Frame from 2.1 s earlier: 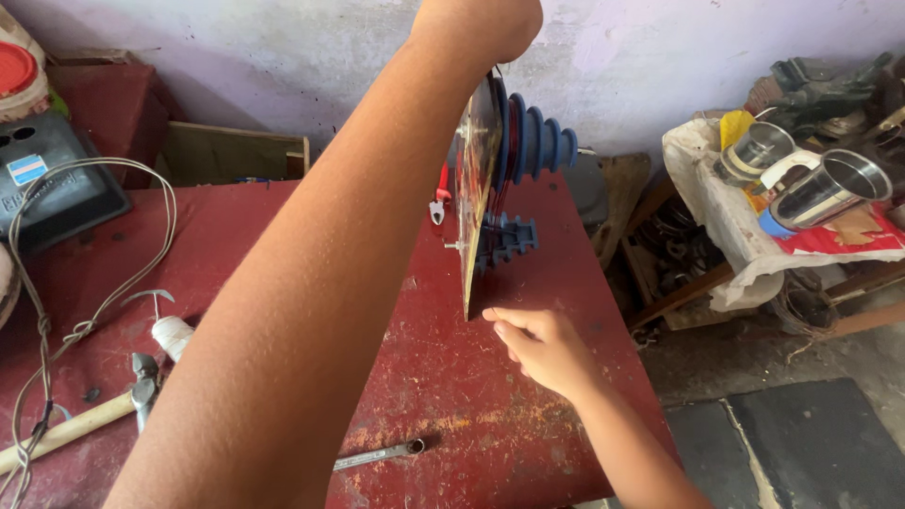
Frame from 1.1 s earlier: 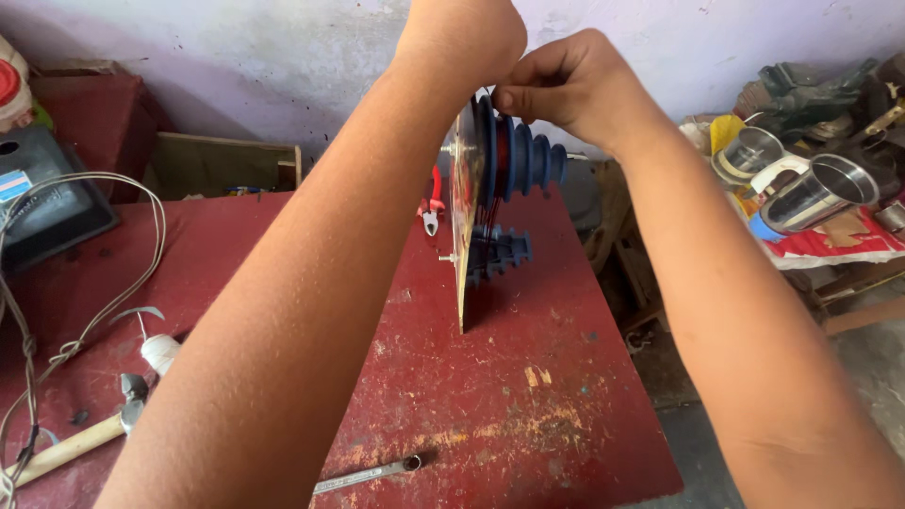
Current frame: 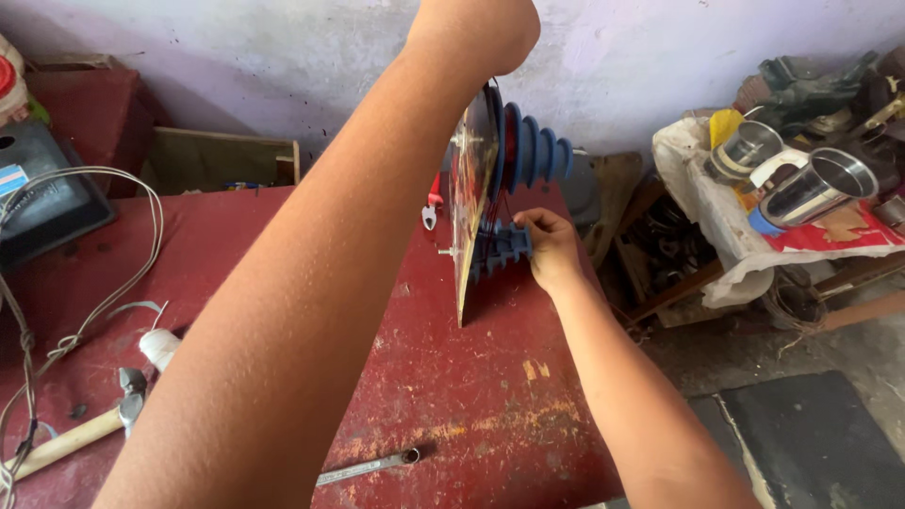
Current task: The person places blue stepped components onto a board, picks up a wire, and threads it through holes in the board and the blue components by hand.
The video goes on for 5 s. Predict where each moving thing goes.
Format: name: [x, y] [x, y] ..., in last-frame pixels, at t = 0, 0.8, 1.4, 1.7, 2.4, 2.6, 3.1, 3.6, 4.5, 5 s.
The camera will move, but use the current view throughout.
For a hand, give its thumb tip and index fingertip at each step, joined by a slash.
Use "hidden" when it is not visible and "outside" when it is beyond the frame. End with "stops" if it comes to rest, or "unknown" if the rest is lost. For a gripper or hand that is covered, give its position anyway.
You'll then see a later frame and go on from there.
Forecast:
wooden board with blue stepped formers: [477, 181] [475, 181] [483, 184] [485, 182] [482, 184] [485, 186] [483, 187] [483, 182] [492, 165] [471, 179]
thin red wire: [498, 188] [498, 185] [504, 191] [505, 189] [501, 191] [499, 194] [499, 195] [501, 194] [541, 33] [500, 186]
left hand: [500, 30]/[495, 32] [511, 17]/[506, 21] [523, 9]/[520, 15] [522, 8]/[519, 14] [513, 19]/[511, 22] [514, 18]/[510, 23] [512, 19]/[509, 24] outside/[517, 12] [476, 107]/[466, 78] [513, 34]/outside
right hand: [519, 219]/[518, 222] [504, 250]/[504, 248] [495, 286]/[504, 272] [491, 297]/[490, 286] [516, 346]/[510, 332] [542, 336]/[527, 320] [529, 86]/[525, 90] [523, 87]/[511, 89] [529, 102]/[500, 94] [507, 103]/[487, 104]

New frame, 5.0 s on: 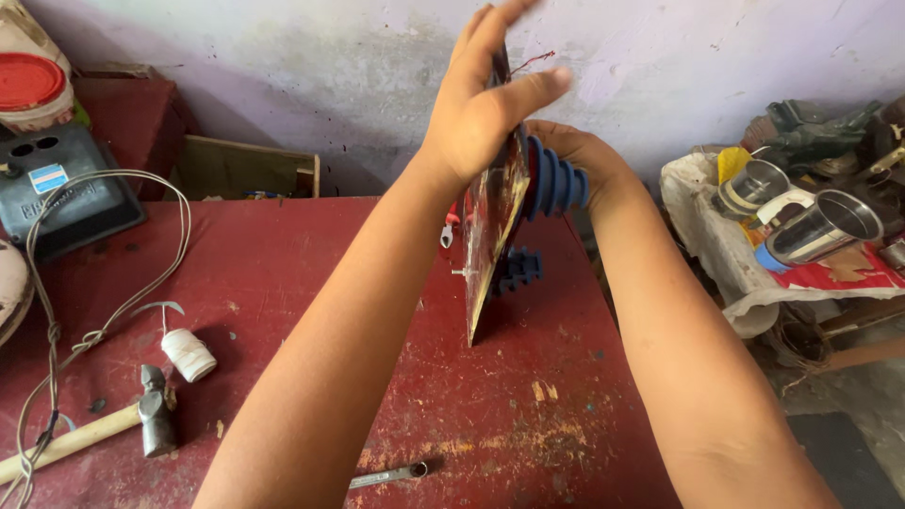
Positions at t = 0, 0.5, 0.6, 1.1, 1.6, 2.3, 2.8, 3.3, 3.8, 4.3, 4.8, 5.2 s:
wooden board with blue stepped formers: [496, 202] [498, 203] [497, 208] [497, 210] [488, 203] [487, 207] [495, 206] [496, 203] [508, 217] [504, 197] stops
thin red wire: [519, 209] [530, 180] [531, 184] [531, 186] [508, 199] [511, 203] [518, 204] [516, 204] [541, 215] [525, 208] [528, 209] [521, 199]
left hand: [545, 73]/outside [530, 76]/[535, 41] [529, 78]/[534, 44] [530, 74]/[535, 45] [500, 71]/[509, 47] [509, 74]/[518, 49] [518, 71]/[526, 52] [514, 70]/[526, 46] [542, 91]/[547, 65] [519, 63]/[522, 42] [528, 70]/[529, 50] [519, 70]/[520, 46]
right hand: [531, 132]/[511, 132] [529, 206]/[530, 208] [523, 212]/[527, 220] [519, 232]/[511, 235] [508, 256]/[503, 243] [531, 272]/[533, 262] [501, 302]/[497, 297] [513, 352]/[506, 325] [558, 260]/[564, 269] [550, 135]/[542, 126] [538, 119]/[534, 110] [526, 234]/[509, 227]

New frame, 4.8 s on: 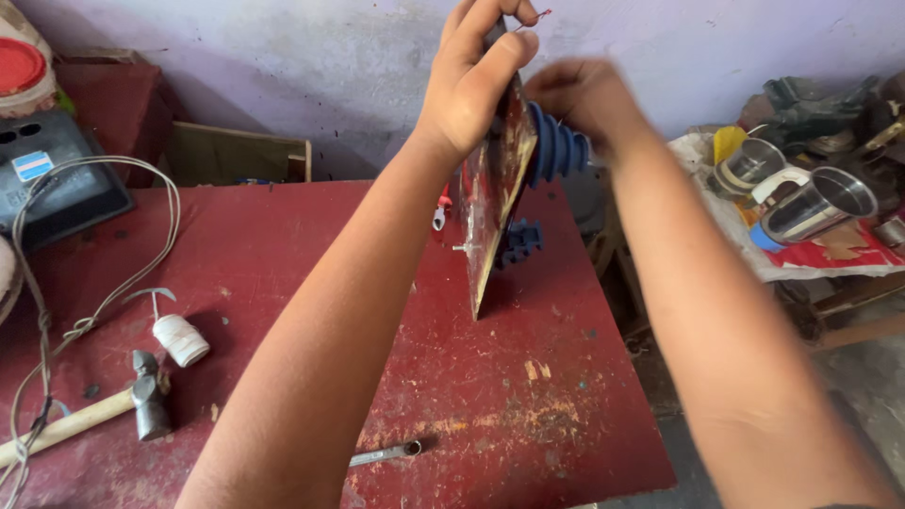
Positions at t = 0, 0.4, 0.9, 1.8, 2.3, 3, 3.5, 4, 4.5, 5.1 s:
right hand: [531, 98]/[528, 89] [520, 218]/[504, 211] [519, 257]/[507, 247] [540, 315]/[533, 312] [572, 161]/[567, 168] [525, 93]/[538, 82] [521, 205]/[512, 202] [521, 262]/[513, 260] [508, 302]/[503, 297] [540, 327]/[527, 313]

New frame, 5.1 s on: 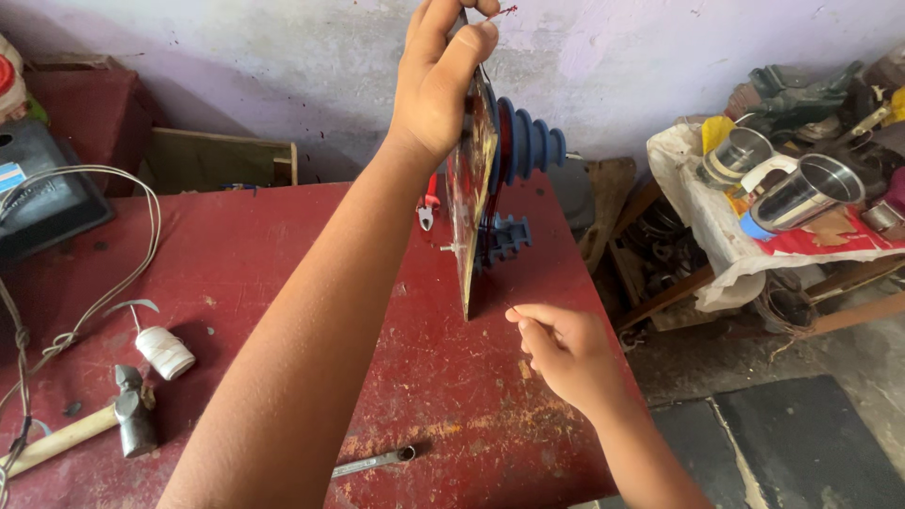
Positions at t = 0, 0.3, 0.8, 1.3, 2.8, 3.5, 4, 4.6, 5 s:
left hand: [481, 37]/[486, 15] [487, 39]/[492, 19] [486, 40]/[489, 16] [492, 42]/[495, 17] [496, 46]/[499, 16] [499, 49]/[500, 18] [491, 50]/[496, 17] [478, 45]/[484, 19] [506, 45]/[507, 18]
right hand: [526, 328]/[513, 315] [547, 328]/[533, 318] [562, 290]/[544, 283] [548, 167]/[540, 168] [502, 100]/[508, 108] [517, 196]/[529, 211] [509, 217]/[509, 227] [497, 272]/[502, 281] [488, 305]/[488, 305]

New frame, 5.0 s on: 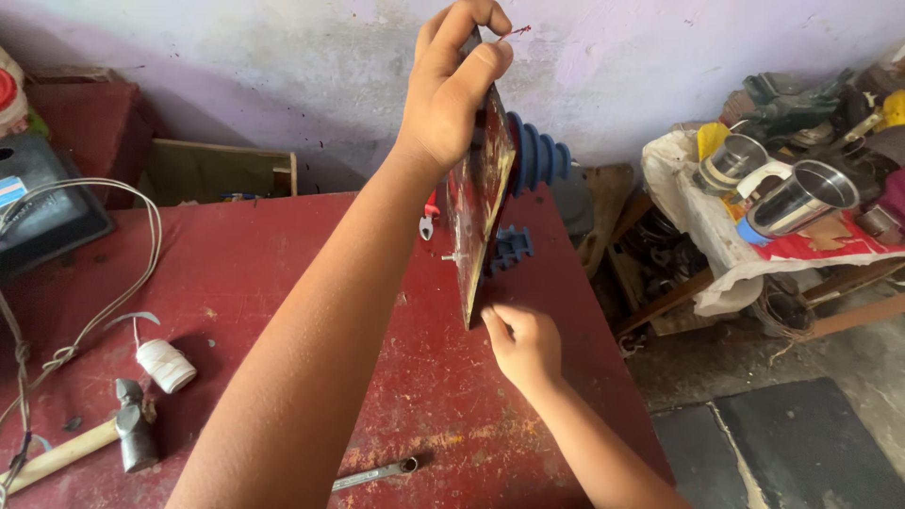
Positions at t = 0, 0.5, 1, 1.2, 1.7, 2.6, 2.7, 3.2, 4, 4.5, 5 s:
thin red wire: [505, 195] [505, 192] [502, 189] [504, 189] [496, 187] [493, 195] [492, 195] [492, 193] [485, 194] [500, 199] [515, 202]
left hand: [500, 57]/[501, 31] [498, 60]/[502, 30] [491, 59]/[495, 28] [493, 58]/[497, 30] [483, 60]/[487, 29] [481, 65]/[484, 35] [479, 64]/[483, 34] [476, 63]/[485, 32] [467, 61]/[477, 35] [499, 65]/[506, 39] [521, 64]/[525, 39]
right hand: [487, 312]/[487, 313] [513, 320]/[516, 350] [538, 239]/[531, 245] [543, 174]/[537, 184] [500, 89]/[500, 85] [518, 175]/[520, 181] [518, 196]/[527, 194] [509, 226]/[495, 226] [504, 243]/[491, 246] [500, 290]/[494, 286] [511, 322]/[498, 313]

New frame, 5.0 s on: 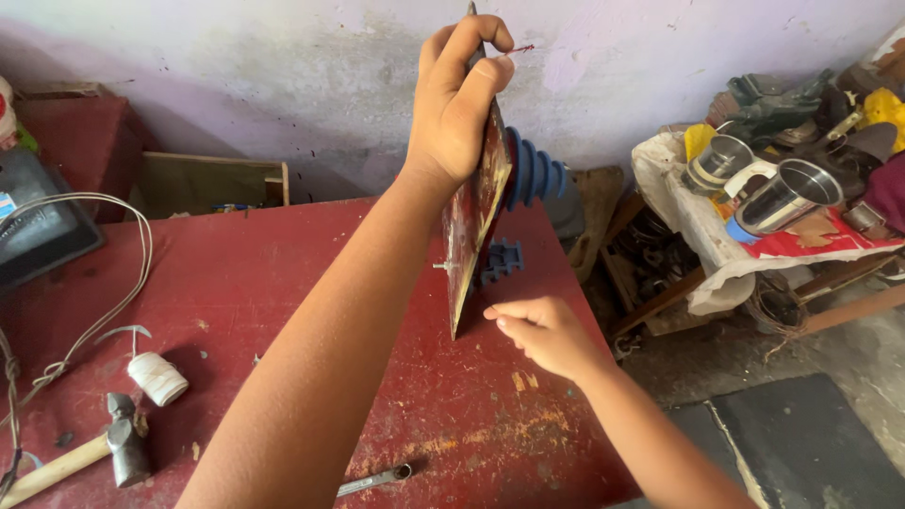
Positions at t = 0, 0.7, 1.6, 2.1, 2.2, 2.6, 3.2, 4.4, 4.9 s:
wooden board with blue stepped formers: [479, 198] [469, 195] [464, 185] stops
thin red wire: [502, 205] [492, 200] [484, 192] stops
left hand: [501, 69]/[505, 45] [485, 67]/[492, 43] [469, 56]/[476, 30] [483, 60]/[489, 34] [482, 61]/[489, 31] [476, 66]/[479, 27] [468, 60]/[472, 22] [466, 52]/[472, 23] [484, 60]/[485, 30]
right hand: [500, 323]/[488, 315] [518, 228]/[520, 228] [503, 128]/[504, 105] [492, 110]/[502, 103] [498, 123]/[497, 125] [500, 180]/[496, 191] [493, 229]/[497, 240] [483, 289]/[485, 295] [493, 314]/[490, 301]

